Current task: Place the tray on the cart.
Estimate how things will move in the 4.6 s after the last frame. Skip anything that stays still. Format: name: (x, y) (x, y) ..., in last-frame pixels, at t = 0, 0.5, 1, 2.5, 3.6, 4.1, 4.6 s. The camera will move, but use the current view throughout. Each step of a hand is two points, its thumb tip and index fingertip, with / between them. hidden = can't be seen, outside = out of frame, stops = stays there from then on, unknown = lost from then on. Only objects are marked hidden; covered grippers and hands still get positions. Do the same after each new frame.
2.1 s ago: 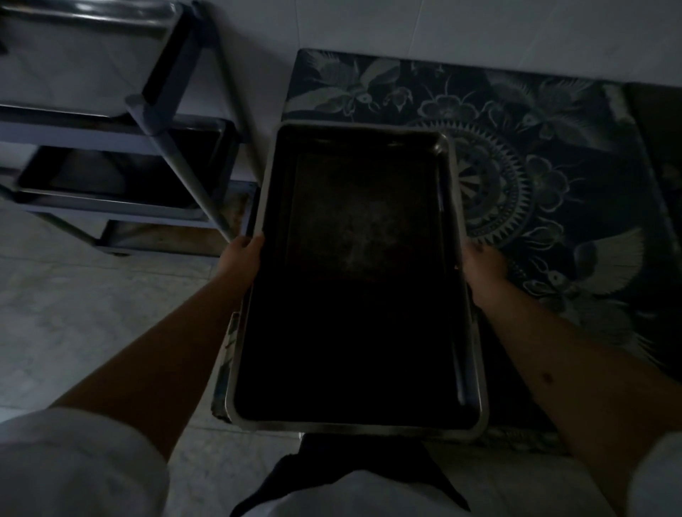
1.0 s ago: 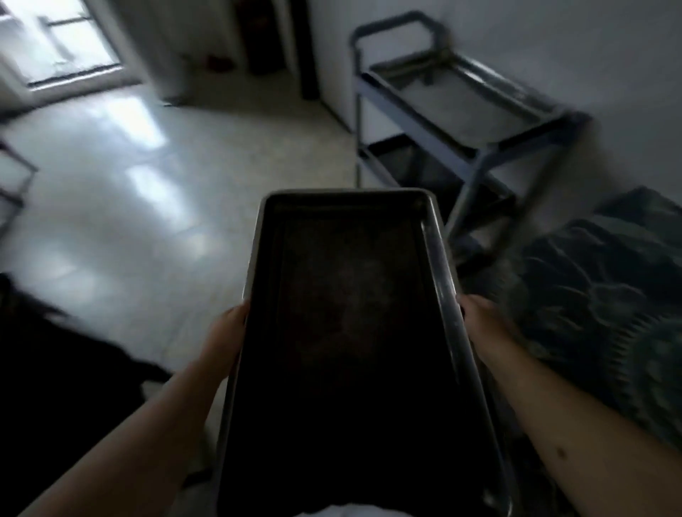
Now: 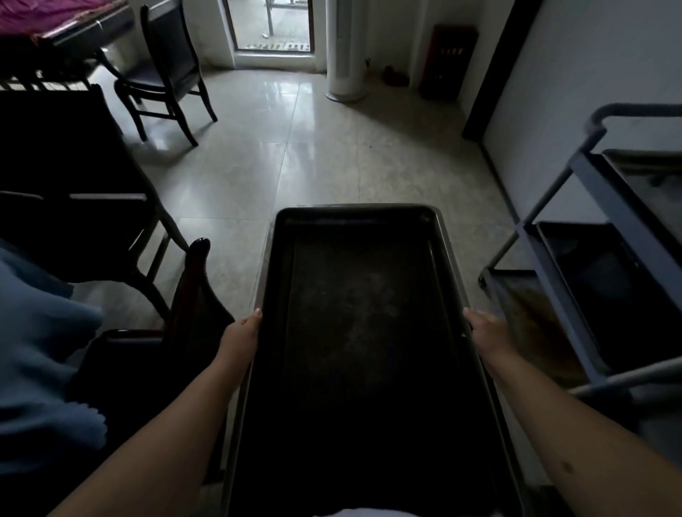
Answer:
dark metal tray: (362, 346) (377, 218) (389, 162) (469, 275) (504, 319) (509, 312) (512, 314)
left hand: (261, 309)/(273, 324) (301, 191)/(309, 211) (333, 126)/(333, 144) (468, 233)/(458, 238) (502, 277)/(497, 283) (497, 278)/(494, 284) (495, 282)/(493, 287)
right hand: (464, 310)/(460, 318) (448, 195)/(445, 210) (456, 154)/(451, 167) (497, 341)/(491, 346) (545, 353)/(541, 358) (520, 360)/(520, 357) (539, 359)/(533, 365)

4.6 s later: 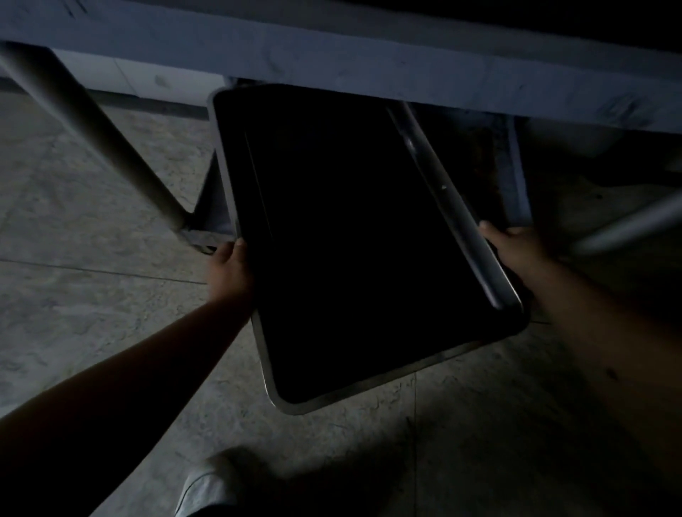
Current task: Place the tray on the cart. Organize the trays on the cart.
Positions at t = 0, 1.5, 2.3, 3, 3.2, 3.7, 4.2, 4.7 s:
dark metal tray: (350, 229) (348, 193) (368, 165) (366, 156) (365, 158) (396, 179) stops
left hand: (245, 235)/(259, 244) (316, 265)/(331, 270) (345, 240)/(335, 219) (323, 229)/(313, 219) (327, 228)/(318, 215) (410, 338)/(337, 222) unknown
right hand: (480, 224)/(484, 242) (487, 277)/(478, 279) (446, 251)/(447, 255) (427, 241)/(434, 236) (428, 241)/(439, 232) (495, 363)/(519, 255) unknown

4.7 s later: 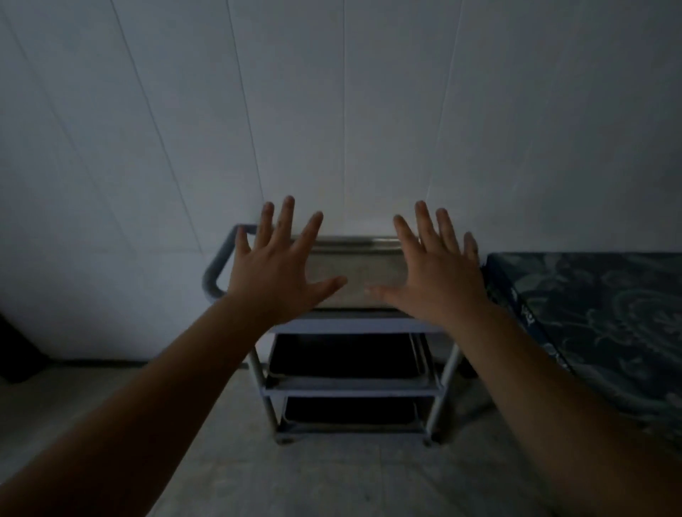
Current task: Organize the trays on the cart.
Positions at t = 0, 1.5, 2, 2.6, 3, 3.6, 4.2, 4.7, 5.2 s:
shiny steel tray: (357, 275) (357, 275) (357, 275) (349, 286) (347, 283) (347, 283) (347, 283) hidden hidden
left hand: (344, 275)/(315, 209) (365, 233)/(331, 148) (338, 289)/(325, 254) (320, 336)/(314, 325) (335, 347)/(320, 308) (331, 401)/(311, 351) (325, 402)/(320, 363) (318, 398)/(313, 381) (318, 400)/(314, 386)
right hand: (366, 288)/(398, 212) (388, 240)/(420, 150) (351, 293)/(367, 256) (362, 321)/(362, 319) (348, 341)/(356, 307) (366, 407)/(380, 354) (355, 399)/(361, 361) (356, 391)/(362, 381) (357, 393)/(364, 384)

